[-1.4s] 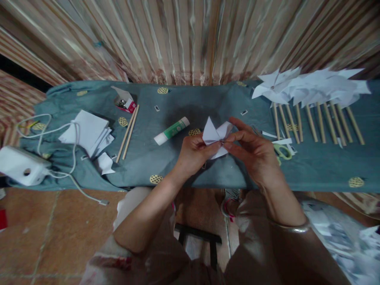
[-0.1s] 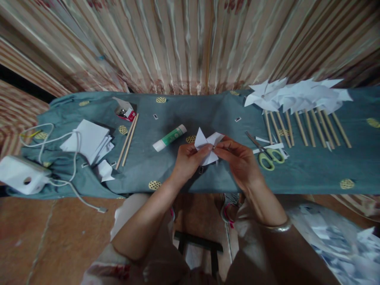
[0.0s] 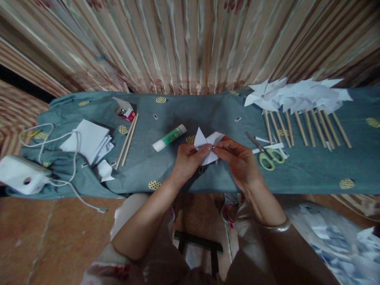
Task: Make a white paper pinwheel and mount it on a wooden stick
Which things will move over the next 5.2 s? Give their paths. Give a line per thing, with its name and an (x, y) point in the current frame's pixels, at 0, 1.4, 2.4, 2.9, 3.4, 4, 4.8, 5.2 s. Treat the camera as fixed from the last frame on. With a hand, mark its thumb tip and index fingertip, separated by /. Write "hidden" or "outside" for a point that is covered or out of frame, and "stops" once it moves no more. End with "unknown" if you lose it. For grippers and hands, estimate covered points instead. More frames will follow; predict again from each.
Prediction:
metal thumbtack: (213, 147) (212, 147) (211, 149) (211, 149) (212, 149) (211, 148) (209, 154) (214, 152)
left hand: (214, 146)/(211, 152) (216, 148)/(212, 148) (213, 150)/(214, 146) (212, 151)/(213, 147) (214, 151)/(212, 147) (213, 148)/(210, 145) (212, 152)/(207, 147) (150, 124)/(154, 125)
right hand: (214, 149)/(218, 151) (212, 147)/(222, 132) (212, 147)/(217, 138) (212, 147)/(217, 139) (213, 147)/(217, 138) (212, 147)/(217, 140) (208, 152)/(211, 142) (214, 150)/(218, 140)

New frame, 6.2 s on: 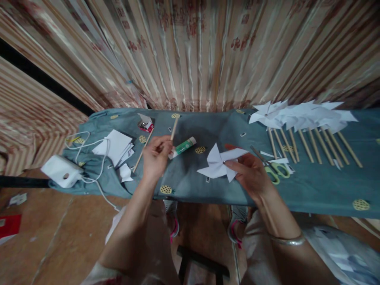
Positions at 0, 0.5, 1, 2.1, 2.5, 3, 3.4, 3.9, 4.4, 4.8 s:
white paper pinwheel: (222, 163) (226, 170) (234, 166) (239, 164) (239, 158) (239, 156) (223, 169) (212, 183) (213, 186) (213, 186)
wooden stick: (170, 143) (219, 168) (223, 170) (224, 173) (216, 179) (218, 183) (211, 208) (206, 221) (208, 224) (208, 224)
metal thumbtack: (224, 163) hidden hidden hidden hidden (240, 156) (225, 169) (213, 183) (213, 186) (213, 186)
left hand: (172, 142)/(172, 139) (225, 170)/(222, 169) (226, 172)/(220, 174) (226, 178)/(221, 176) (227, 179)/(224, 176) (230, 176)/(224, 178) (223, 194)/(216, 191) (213, 211)/(208, 204) (215, 215)/(212, 207) (215, 214)/(212, 207)
right hand: (226, 161)/(229, 148) (232, 171)/(242, 147) (242, 169)/(261, 144) (247, 170)/(266, 143) (247, 159)/(258, 143) (242, 153)/(241, 150) (226, 168)/(226, 161) (213, 184)/(212, 175) (212, 189)/(212, 183) (212, 188)/(211, 184)

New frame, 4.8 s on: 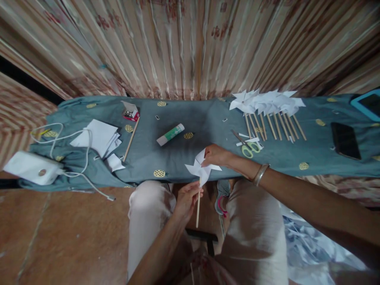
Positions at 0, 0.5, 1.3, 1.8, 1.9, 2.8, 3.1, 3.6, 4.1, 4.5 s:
white paper pinwheel: (201, 166) (200, 166) (204, 141) (205, 114) (206, 114) (205, 111) (213, 116) (211, 113) (210, 111) (211, 110)
wooden stick: (199, 196) (198, 196) (202, 173) (204, 143) (204, 142) (202, 137) (206, 141) (205, 139) stops
metal thumbtack: (201, 166) (200, 166) (204, 141) (205, 114) (206, 114) (205, 111) (214, 115) (211, 113) stops
left hand: (205, 187)/(201, 183) (203, 187)/(200, 184) (208, 163)/(204, 160) (209, 134)/(205, 133) (208, 134)/(205, 133) (207, 135)/(203, 135) (211, 138)/(207, 139) (210, 136)/(206, 137) stops
right hand: (200, 168)/(199, 165) (200, 167)/(200, 164) (221, 131)/(212, 139) (206, 145)/(204, 151) (202, 148)/(202, 151) (212, 133)/(212, 143) (233, 116)/(231, 118) (223, 121)/(223, 126) (214, 125)/(215, 131) (211, 127)/(209, 135)

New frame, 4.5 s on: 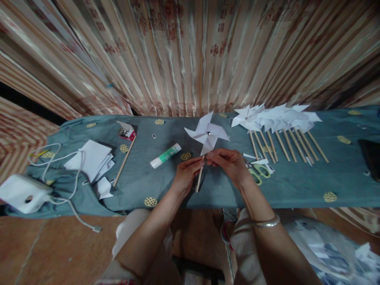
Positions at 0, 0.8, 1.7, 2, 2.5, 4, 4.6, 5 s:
white paper pinwheel: (208, 133) (216, 137) (212, 136) (212, 135) (217, 138) (212, 135) (220, 143) (222, 151)
wooden stick: (202, 162) (205, 166) (204, 164) (203, 164) (205, 167) (202, 165) (205, 171) (205, 172)
metal thumbtack: (208, 133) (216, 137) (212, 136) (212, 135) (217, 138) (212, 135) (220, 143) (222, 150)
left hand: (207, 162)/(205, 159) (211, 166)/(207, 163) (209, 164)/(205, 161) (208, 164)/(205, 161) (210, 167)/(207, 163) (207, 164)/(204, 160) (211, 171)/(209, 169) (210, 175)/(207, 174)
right hand: (207, 154)/(207, 161) (228, 144)/(230, 147) (211, 152)/(214, 158) (238, 139)/(233, 154) (234, 142)/(235, 145) (218, 151)/(217, 161) (234, 145)/(229, 145) (223, 153)/(223, 150)

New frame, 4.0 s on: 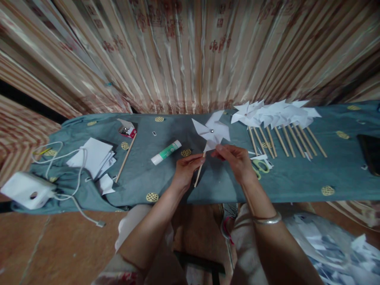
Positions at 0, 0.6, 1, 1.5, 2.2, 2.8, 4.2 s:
white paper pinwheel: (211, 131) (220, 138) (221, 146) (221, 149) (215, 156) (205, 165) (207, 154)
wooden stick: (202, 160) (205, 166) (205, 167) (204, 168) (198, 160) (187, 168) (187, 168)
metal thumbtack: (211, 131) (220, 138) (221, 145) (221, 148) (216, 155) (205, 165) (207, 154)
left hand: (207, 159)/(204, 156) (211, 166)/(209, 164) (210, 170)/(207, 169) (207, 170)/(204, 169) (194, 159)/(195, 157) (210, 171)/(206, 164) (211, 160)/(207, 156)
right hand: (218, 146)/(217, 156) (233, 139)/(228, 141) (222, 147)/(222, 146) (221, 150)/(221, 149) (216, 157)/(216, 155) (204, 167)/(204, 162) (229, 154)/(228, 152)

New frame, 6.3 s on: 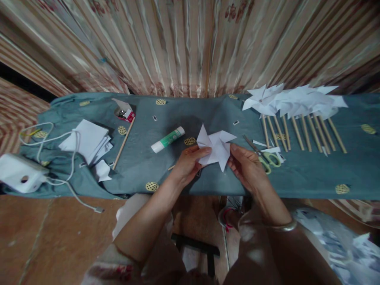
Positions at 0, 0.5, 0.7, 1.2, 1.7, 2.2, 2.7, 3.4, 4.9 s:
white paper pinwheel: (213, 147) (215, 152) (214, 151) (214, 154) (216, 155) (216, 156) (217, 155) (218, 161) (186, 150)
left hand: (213, 150)/(213, 147) (215, 154)/(213, 152) (214, 155)/(212, 154) (214, 156)/(212, 157) (217, 157)/(214, 158) (218, 158)/(214, 159) (218, 157)/(215, 157) (222, 162)/(217, 160) (189, 153)/(184, 149)
right hand: (229, 146)/(224, 149) (226, 155)/(225, 155) (223, 157)/(221, 157) (220, 160)/(218, 158) (219, 161)/(219, 160) (218, 162)/(219, 161) (222, 161)/(222, 158) (216, 162)/(220, 166) (237, 148)/(231, 146)

